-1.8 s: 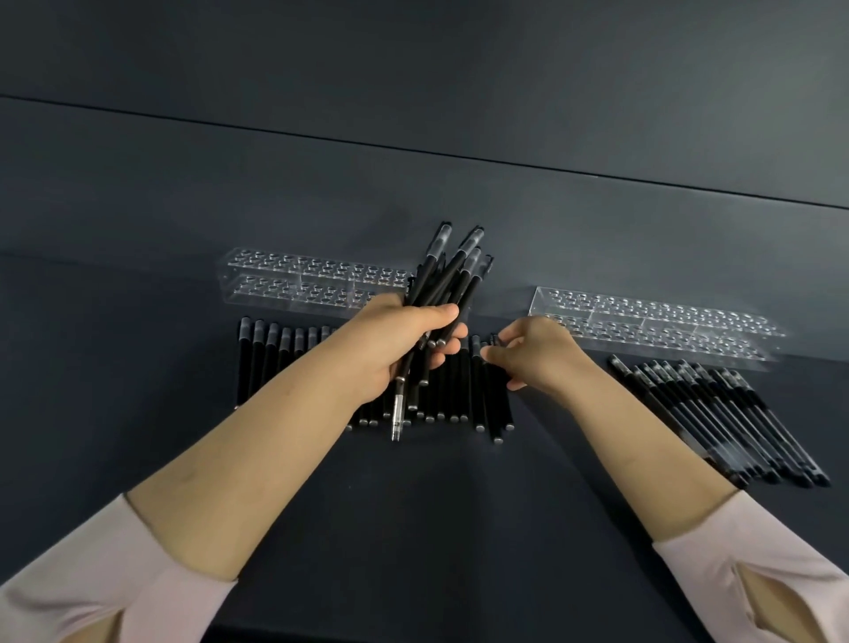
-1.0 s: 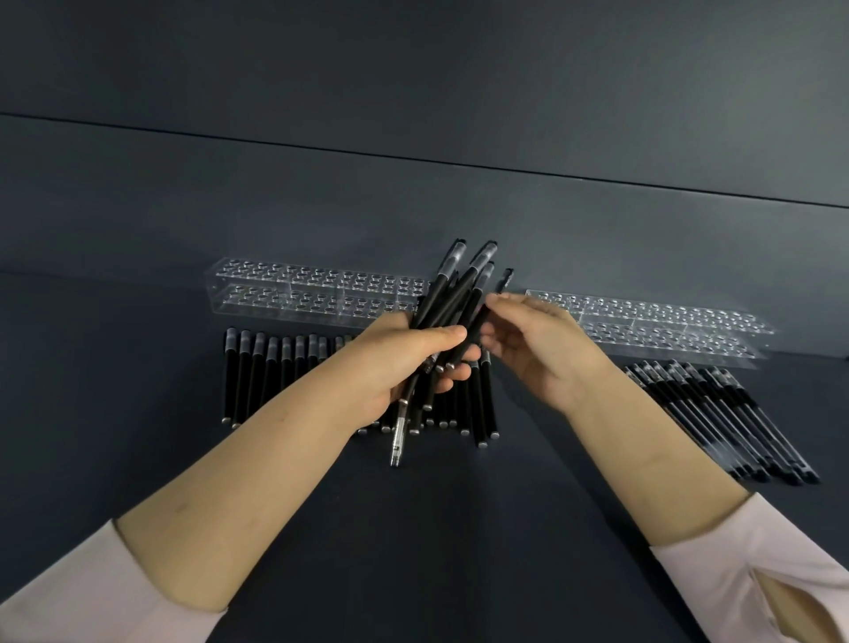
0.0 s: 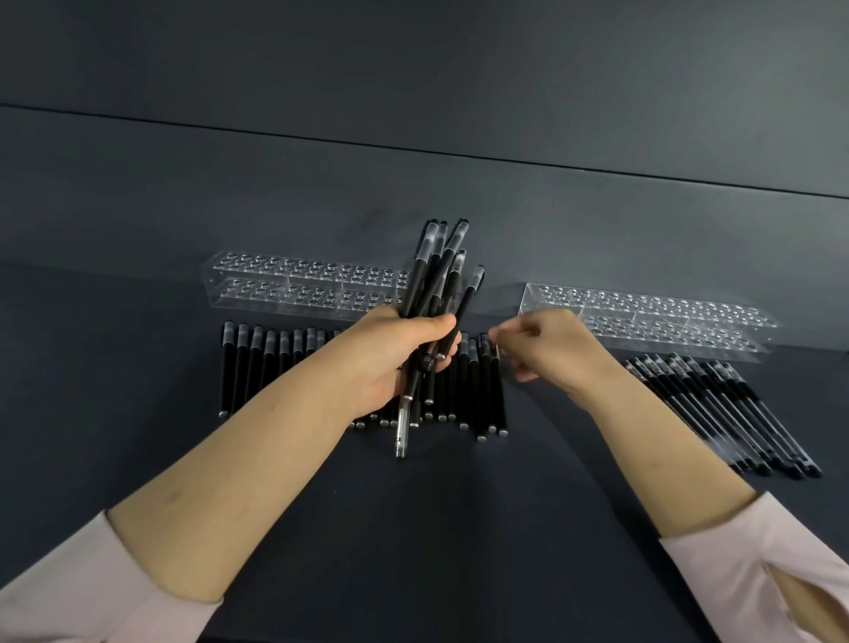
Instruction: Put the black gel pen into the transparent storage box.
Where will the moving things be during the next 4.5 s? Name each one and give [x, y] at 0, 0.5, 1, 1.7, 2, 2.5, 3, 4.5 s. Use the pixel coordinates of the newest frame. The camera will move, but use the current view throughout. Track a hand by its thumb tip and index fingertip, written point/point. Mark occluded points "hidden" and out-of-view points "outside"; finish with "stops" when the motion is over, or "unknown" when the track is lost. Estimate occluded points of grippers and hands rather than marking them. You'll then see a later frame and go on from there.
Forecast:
bunch of black gel pens: [427, 316] [429, 317] [423, 319] [434, 325] [454, 319] [565, 355] [572, 387] [293, 329]
black gel pen: [460, 312] [507, 301] [489, 373] hidden hidden hidden hidden hidden
clear-barrel gel pen: hidden [464, 306] [453, 317] [475, 321] [553, 320] [686, 379] hidden hidden
black gel pen: hidden hidden hidden hidden hidden [583, 380] [588, 410] hidden
left hand: [457, 321]/[463, 329] [465, 321]/[473, 331] [458, 318]/[468, 329] [470, 325]/[486, 340] [491, 323]/[499, 331] [611, 364]/[610, 371] [613, 393]/[617, 400] [327, 325]/[343, 334]
right hand: [490, 330]/[495, 340] [505, 290]/[510, 288] [474, 354]/[490, 334] [483, 297]/[484, 302] [540, 292]/[542, 295] [666, 358]/[670, 355] [657, 337]/[653, 348] [384, 293]/[383, 307]

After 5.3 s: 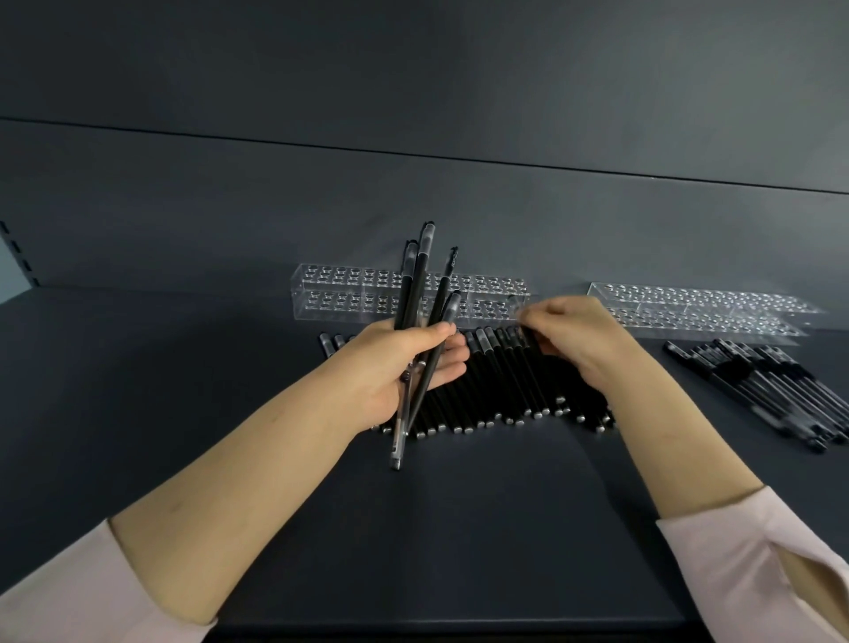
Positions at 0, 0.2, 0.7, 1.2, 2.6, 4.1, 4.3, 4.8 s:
bunch of black gel pens: [417, 338] [412, 333] [410, 332] [406, 334] [421, 334] [714, 332] [735, 326] [716, 336]
black gel pen: [431, 363] [431, 363] [444, 367] [531, 333] hidden hidden hidden hidden
black gel pen: [439, 305] [437, 300] [438, 307] [444, 307] [550, 352] hidden hidden hidden
clear-barrel gel pen: hidden hidden hidden hidden [407, 408] [832, 383] [838, 393] hidden
clear-barrel gel pen: hidden hidden hidden hidden hidden [755, 344] [780, 341] [766, 349]
left hand: [452, 333]/[458, 335] [449, 334]/[453, 335] [454, 339]/[456, 338] [446, 331]/[451, 336] [460, 336]/[467, 344] [739, 335]/[756, 342] [759, 333]/[775, 334] [749, 335]/[752, 343]
right hand: [514, 313]/[513, 322] [500, 328]/[509, 331] [468, 310]/[462, 306] [538, 282]/[531, 296] [530, 337]/[537, 323] [828, 379]/[812, 358] [817, 382]/[801, 357] [790, 360]/[792, 366]

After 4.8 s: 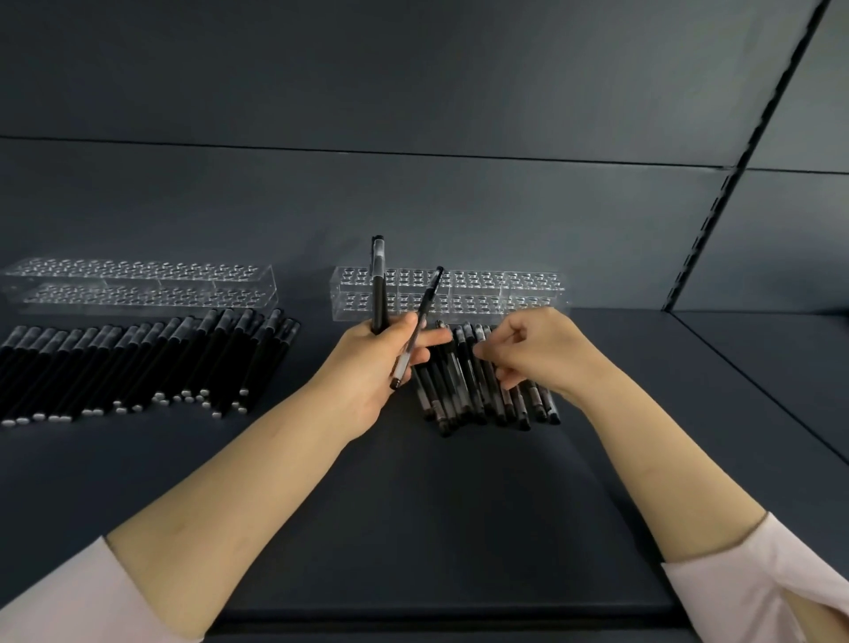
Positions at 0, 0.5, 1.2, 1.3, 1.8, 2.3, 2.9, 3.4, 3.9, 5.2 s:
bunch of black gel pens: [385, 316] [401, 313] [393, 311] [399, 313] [281, 289] [71, 308] [87, 356] hidden hidden hidden
clear-barrel gel pen: [418, 327] [508, 319] [546, 381] [568, 380] stops
black gel pen: hidden hidden [411, 314] [418, 317] [380, 279] [200, 321] [189, 356] hidden hidden hidden
left hand: [416, 314]/[433, 322] [436, 321]/[449, 332] [414, 313]/[439, 335] [419, 316]/[446, 338] [270, 287]/[306, 316] [73, 299]/[79, 313] [97, 344]/[98, 328] [163, 317]/[172, 290] [664, 493]/[642, 437] outside
right hand: [473, 339]/[483, 346] [513, 278]/[510, 283] [518, 316]/[517, 319] [491, 297]/[483, 303] [375, 259]/[369, 266] [178, 303]/[191, 308] [165, 331]/[175, 325] [271, 325]/[286, 289] outside outside

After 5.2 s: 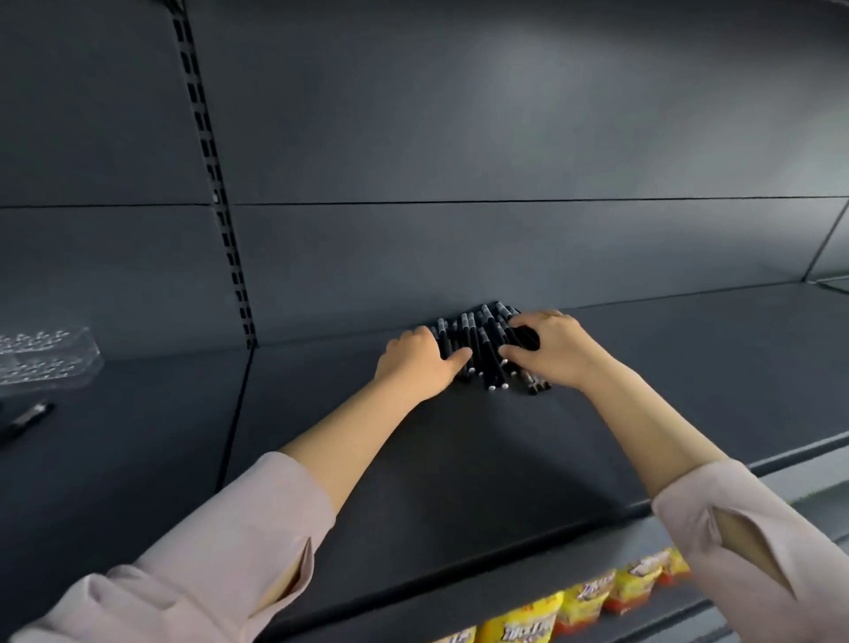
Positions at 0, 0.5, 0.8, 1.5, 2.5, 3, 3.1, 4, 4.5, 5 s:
second bunch of black gel pens: [446, 347] [446, 347] [461, 343] [462, 339] [380, 361] outside outside hidden outside outside
black gel pen: hidden hidden hidden hidden [396, 376] outside outside outside outside hidden
left hand: [469, 345]/[422, 340] [482, 341]/[419, 327] [478, 346]/[421, 335] [466, 354]/[442, 347] [409, 365]/[378, 364] outside outside outside outside outside
right hand: [498, 351]/[508, 323] [493, 338]/[490, 323] [495, 336]/[489, 316] [497, 337]/[488, 317] [428, 328]/[425, 343] outside outside outside outside outside

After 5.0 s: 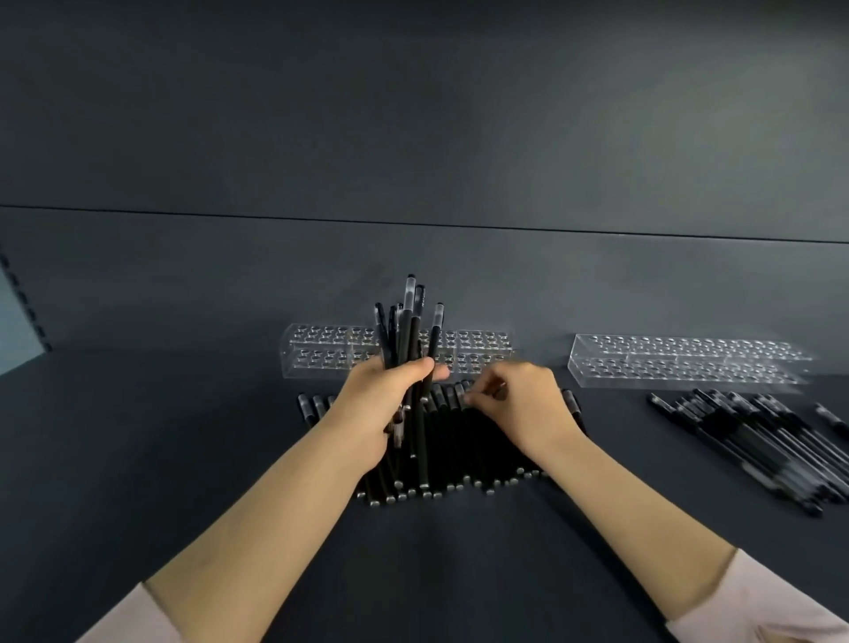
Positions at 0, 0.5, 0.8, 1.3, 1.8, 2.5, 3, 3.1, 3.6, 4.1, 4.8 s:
second bunch of black gel pens: [407, 361] [432, 376] [434, 375] [414, 369] [392, 364] [396, 360] [399, 356] [399, 357] [400, 354] [395, 357] [410, 370]
black gel pen: [432, 350] [464, 371] [482, 365] [518, 426] hidden hidden hidden hidden hidden hidden hidden
black gel pen: hidden [437, 446] [449, 446] [444, 425] [443, 397] [514, 427] [516, 425] [517, 426] hidden hidden hidden
black gel pen: hidden hidden hidden hidden hidden [419, 385] [436, 386] [434, 386] [456, 384] [530, 424] hidden
black gel pen: hidden hidden hidden hidden hidden hidden hidden hidden hidden [414, 347] [439, 361]
left hand: [432, 359]/[440, 362] [464, 380]/[467, 380] [462, 378]/[467, 382] [438, 373]/[440, 369] [426, 354]/[425, 351] [423, 355]/[429, 357] [426, 357]/[430, 353] [426, 358]/[428, 351] [425, 354]/[427, 352] [413, 348]/[423, 350] [440, 361]/[442, 365]
right hand: [467, 390]/[477, 394] [469, 357]/[467, 356] [478, 356]/[486, 344] [497, 412]/[499, 413] [446, 412]/[444, 400] [505, 428]/[500, 395] [508, 420]/[502, 398] [498, 410]/[500, 401] [461, 409]/[462, 402] [514, 421]/[509, 394] [468, 401]/[464, 405]

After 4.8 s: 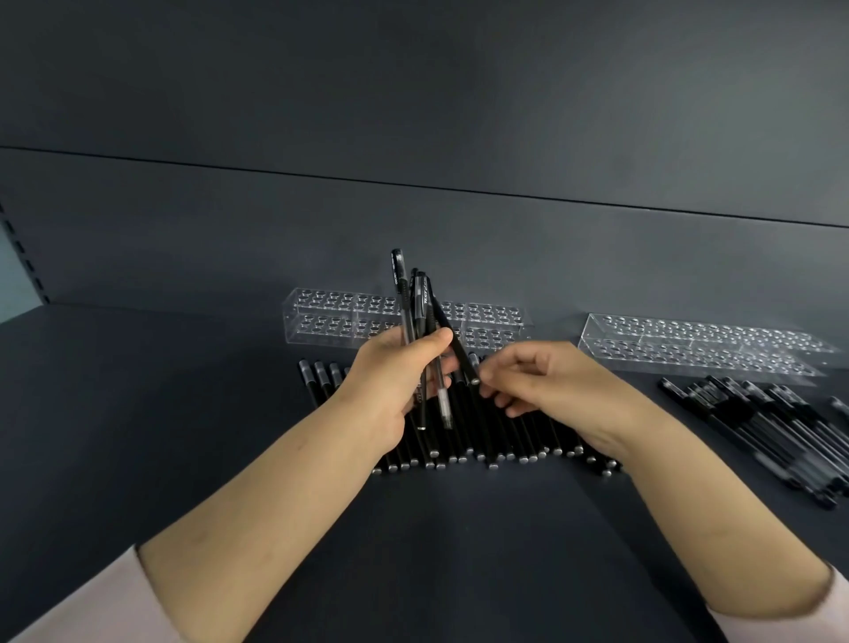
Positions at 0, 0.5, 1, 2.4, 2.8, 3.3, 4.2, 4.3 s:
second bunch of black gel pens: [419, 339] [418, 334] [388, 327] [675, 371] [683, 371] [555, 340] [510, 342] [521, 350]
black gel pen: [450, 331] [469, 331] [458, 408] hidden hidden hidden hidden hidden
clear-barrel gel pen: hidden hidden [406, 327] outside outside hidden hidden hidden
black gel pen: hidden hidden [399, 351] [725, 408] [741, 407] [683, 376] [604, 406] [604, 406]
left hand: [450, 332]/[453, 336] [444, 327]/[445, 329] [402, 304]/[410, 312] [705, 366]/[704, 364] [710, 368]/[715, 365] [589, 334]/[596, 333] [531, 341]/[535, 354] [543, 352]/[541, 366]
right hand: [478, 374]/[473, 379] [467, 366]/[471, 344] [441, 416]/[442, 389] [843, 445]/[816, 419] [813, 405]/[798, 400] [667, 384]/[662, 371] [589, 342]/[580, 345] [576, 333]/[568, 339]

